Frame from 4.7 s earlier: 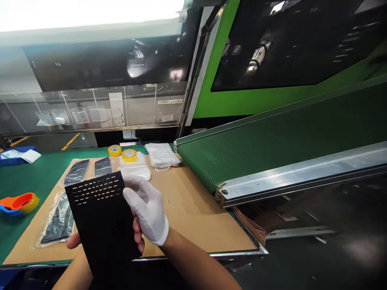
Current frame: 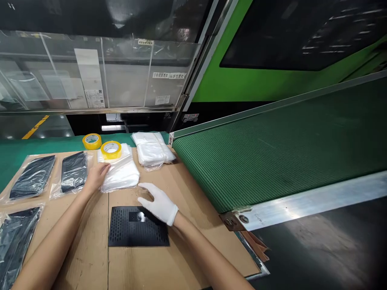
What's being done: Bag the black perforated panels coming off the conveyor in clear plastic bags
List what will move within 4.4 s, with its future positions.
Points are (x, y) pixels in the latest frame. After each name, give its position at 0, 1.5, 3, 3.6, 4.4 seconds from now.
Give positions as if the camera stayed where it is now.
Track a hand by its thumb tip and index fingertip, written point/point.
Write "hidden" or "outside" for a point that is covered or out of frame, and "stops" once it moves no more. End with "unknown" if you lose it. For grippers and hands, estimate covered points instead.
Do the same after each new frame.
black perforated panel: (138, 226) (138, 226) (139, 212) (131, 206) (132, 184)
clear plastic bag: (120, 173) (123, 186) (117, 194) (125, 196) (123, 196)
left hand: (110, 168)/(112, 167) (120, 187)/(117, 190) (121, 188)/(120, 192) (127, 189)/(127, 189) (119, 184)/(129, 174)
right hand: (140, 199)/(138, 186) (137, 189)/(135, 180) (154, 239)/(148, 216) (128, 225)/(142, 204) (131, 204)/(140, 191)

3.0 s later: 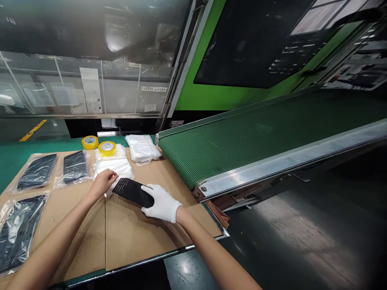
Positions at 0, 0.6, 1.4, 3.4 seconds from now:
black perforated panel: (133, 192) (126, 189) (127, 173) (66, 162)
clear plastic bag: (115, 181) (121, 182) (120, 182) (74, 175)
left hand: (119, 175)/(117, 179) (123, 176)/(123, 176) (116, 175)/(124, 166) (66, 172)/(72, 173)
right hand: (144, 209)/(139, 195) (124, 203)/(135, 188) (127, 185)/(134, 177) (109, 156)/(110, 155)

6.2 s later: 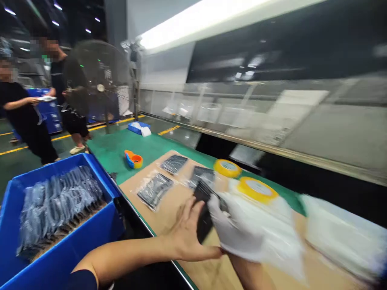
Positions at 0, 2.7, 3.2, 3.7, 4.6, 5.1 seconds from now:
left hand: (219, 252)/(202, 201) (252, 235)/(253, 224) (263, 235)/(255, 216) (259, 242)/(258, 226) (215, 225)/(220, 223) unknown

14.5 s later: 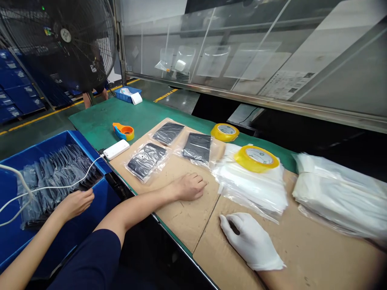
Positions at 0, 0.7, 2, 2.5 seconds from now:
left hand: (201, 189)/(203, 190) (203, 191)/(202, 188) (78, 208)/(74, 197) (73, 213)/(68, 213)

